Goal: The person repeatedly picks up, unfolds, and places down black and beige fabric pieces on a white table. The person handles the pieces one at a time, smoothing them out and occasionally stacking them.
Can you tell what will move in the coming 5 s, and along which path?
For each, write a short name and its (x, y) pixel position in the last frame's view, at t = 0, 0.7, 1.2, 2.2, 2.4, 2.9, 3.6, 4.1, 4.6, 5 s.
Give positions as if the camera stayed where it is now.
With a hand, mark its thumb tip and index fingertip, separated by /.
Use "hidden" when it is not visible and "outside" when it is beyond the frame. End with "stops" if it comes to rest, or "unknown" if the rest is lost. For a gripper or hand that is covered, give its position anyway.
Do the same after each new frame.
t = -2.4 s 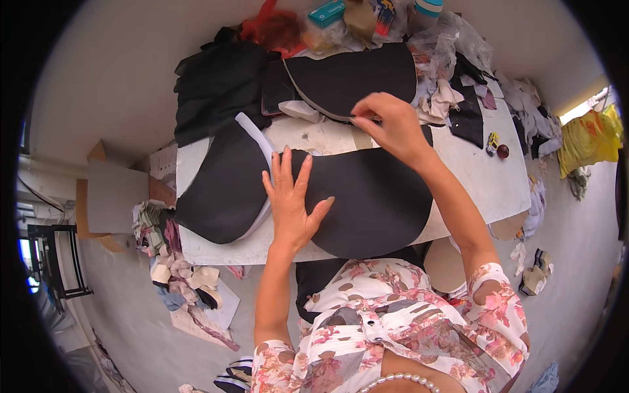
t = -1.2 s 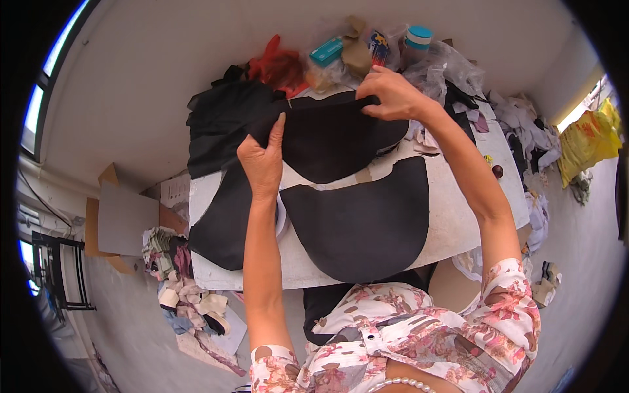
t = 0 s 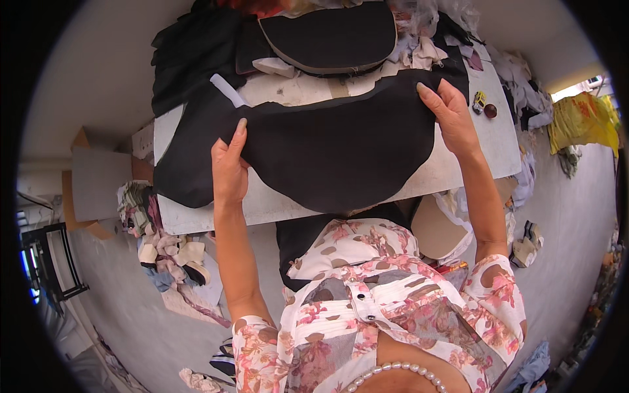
black curved fabric piece: (339, 152) (337, 149) (323, 151) stops
sheer black interfacing piece: (195, 157) (195, 157) (195, 157) (197, 145) (193, 144) (196, 142) (282, 25) (233, 161) (251, 173) (278, 168)
left hand: (241, 129)/(250, 122) (261, 119)/(245, 113) (315, 146)/(299, 112) (179, 190)/(167, 185) (178, 192)/(165, 190) (185, 185)/(169, 182) (166, 192)/(149, 191) (206, 136)/(206, 127) (144, 198)/(137, 195) (162, 205)/(149, 198)
right hand: (417, 87)/(416, 95) (394, 97)/(410, 77) (373, 133)/(372, 95) (198, 172)/(200, 169) (196, 176)/(197, 171) (199, 171)/(201, 168) outside (256, 150)/(229, 97) (356, 122)/(348, 113) (422, 112)/(418, 90)

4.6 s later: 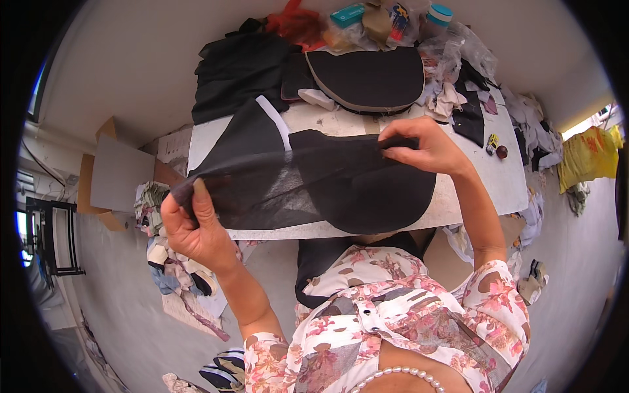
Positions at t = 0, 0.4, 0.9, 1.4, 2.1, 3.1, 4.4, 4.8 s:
sheer black interfacing piece: (300, 185) (327, 182) (374, 210) (365, 182) stops
black curved fabric piece: (368, 79) (368, 79) (368, 79) (368, 79) (368, 79) (373, 77) (376, 67) (380, 157)
left hand: (197, 187)/(189, 183) (211, 198)/(198, 190) (267, 187)/(270, 186) (297, 146)/(294, 151) (331, 160)/(320, 132) (285, 116)/(288, 110) (256, 71)/(262, 66) (238, 146)/(247, 132)
right hand: (389, 154)/(383, 146) (444, 149)/(442, 131) (473, 166)/(477, 158) (428, 143)/(431, 131) (403, 163)/(412, 121) (340, 75)/(339, 75) (465, 44)/(451, 40) (491, 111)/(473, 103)

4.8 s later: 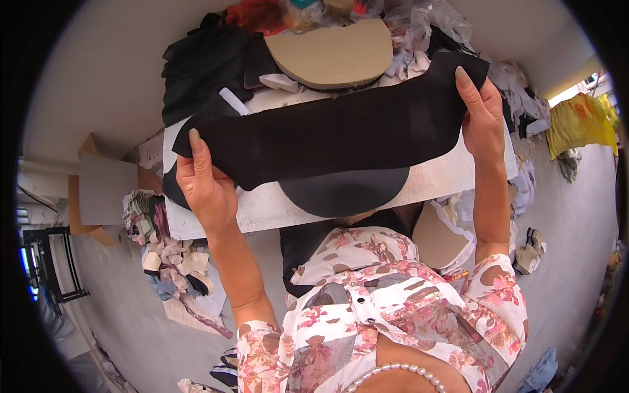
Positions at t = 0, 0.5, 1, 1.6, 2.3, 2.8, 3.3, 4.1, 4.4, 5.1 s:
black curved fabric piece: (334, 136) (335, 159) (337, 162) (339, 161) (335, 160) (335, 156) (337, 159) stops
left hand: (192, 146)/(198, 131) (239, 132)/(248, 126) (266, 126)/(260, 141) (263, 127)/(261, 131) (267, 129)/(263, 134) (267, 130)/(262, 130) (319, 157)/(303, 126) (251, 183)/(238, 166) (342, 208)/(341, 188) (336, 210)/(336, 188)
right hand: (462, 73)/(441, 66) (414, 98)/(404, 103) (394, 101)/(397, 103) (384, 200)/(378, 191) (370, 209)/(366, 193) (343, 237)/(340, 223) (361, 155)/(359, 117) (390, 75)/(388, 68) (401, 95)/(403, 89) (392, 99)/(394, 91)

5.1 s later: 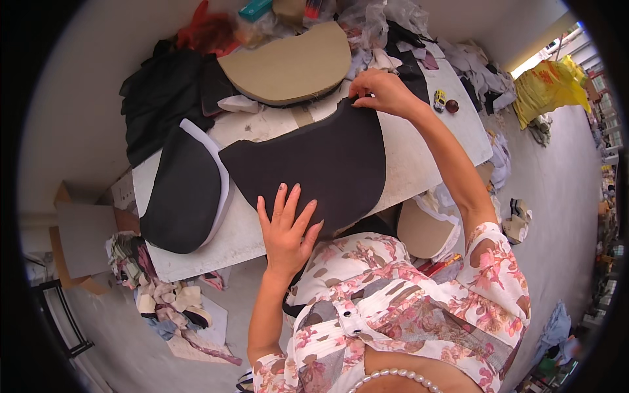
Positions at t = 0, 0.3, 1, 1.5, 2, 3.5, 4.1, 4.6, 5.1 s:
sheer black interfacing piece: (184, 192) (184, 192) (184, 192) (184, 192) (184, 192) (204, 179) (282, 250) (317, 195) (311, 178)
left hand: (317, 226)/(314, 204) (317, 226)/(314, 204) (320, 227)/(310, 206) (302, 192)/(282, 157) (203, 231)/(198, 223) (165, 194)/(172, 171) (200, 288)/(194, 281) (226, 174)/(233, 176) (232, 162)/(228, 171)
right hand: (356, 104)/(357, 94) (355, 105)/(358, 97) (352, 104)/(348, 78) (331, 157)/(325, 120) (202, 209)/(202, 200) (222, 212)/(222, 202) (387, 190)/(386, 173) (380, 126)/(380, 113) (359, 115)/(360, 92)

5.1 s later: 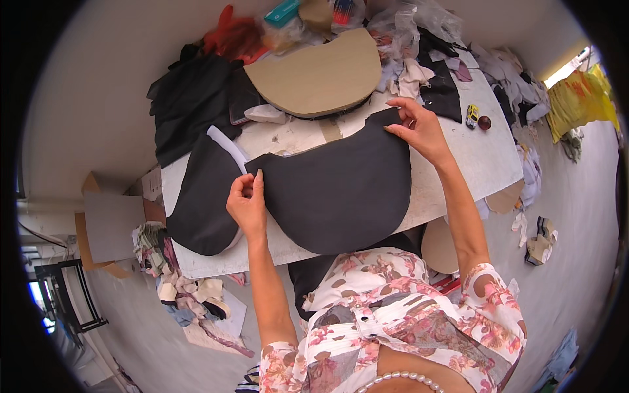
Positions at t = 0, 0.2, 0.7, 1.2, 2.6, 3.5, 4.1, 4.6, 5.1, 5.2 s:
beige curved fabric piece: (316, 75) (316, 75) (316, 75) (316, 75) (291, 96) (328, 209) (335, 190) (330, 191) stops
left hand: (259, 172)/(255, 179) (266, 177)/(247, 167) (309, 193)/(290, 161) (235, 211)/(227, 199) (224, 95)/(220, 87) (216, 192)/(225, 180) (263, 168)/(260, 170) (259, 169)/(255, 168) stops
right hand: (388, 130)/(390, 105) (385, 135)/(392, 95) (364, 171)/(358, 136) (323, 112)/(324, 108) (351, 59)/(344, 50) (428, 114)/(409, 112) (390, 128)/(393, 123) (379, 185)/(381, 168) (357, 246)/(352, 241) (353, 250)/(350, 243)

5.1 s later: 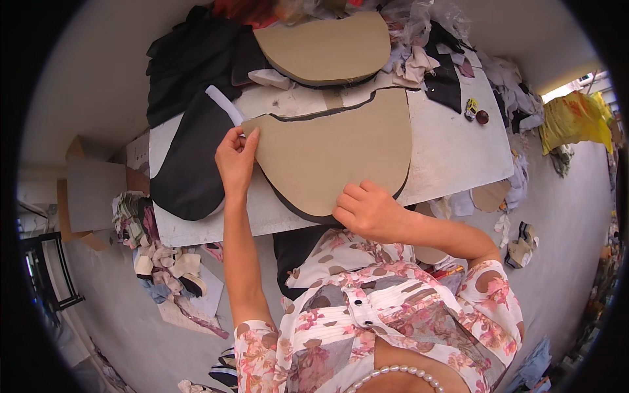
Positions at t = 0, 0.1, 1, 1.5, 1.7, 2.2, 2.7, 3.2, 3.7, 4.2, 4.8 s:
beige curved fabric piece: (334, 159) (333, 160) (299, 170) stops
bunch of black interfacing pieces: (192, 165) (192, 165) (192, 165) (205, 163) (212, 159) (178, 146) (190, 58) stops
sheer white interfacing piece: hidden hidden hidden hidden hidden (223, 165) (223, 165) (203, 164) (197, 175) (218, 30) (229, 184)
left hand: (256, 130)/(253, 131) (255, 130)/(253, 130) (269, 161)/(245, 140) (178, 194)/(162, 202) (185, 193)/(167, 199) (169, 214)/(163, 212) (176, 214)/(168, 212) (176, 207)/(170, 204) (190, 195)/(178, 189) (183, 196)/(172, 191) (198, 161)/(190, 137)
right hand: (351, 220)/(346, 213) (347, 223)/(345, 215) (371, 142)/(364, 110) (222, 120)/(236, 103) (222, 125)/(242, 105) (157, 103)/(162, 91) (250, 16)/(249, 4) (203, 183)/(204, 177) (197, 164)/(204, 163) outside (249, 199)/(244, 193)

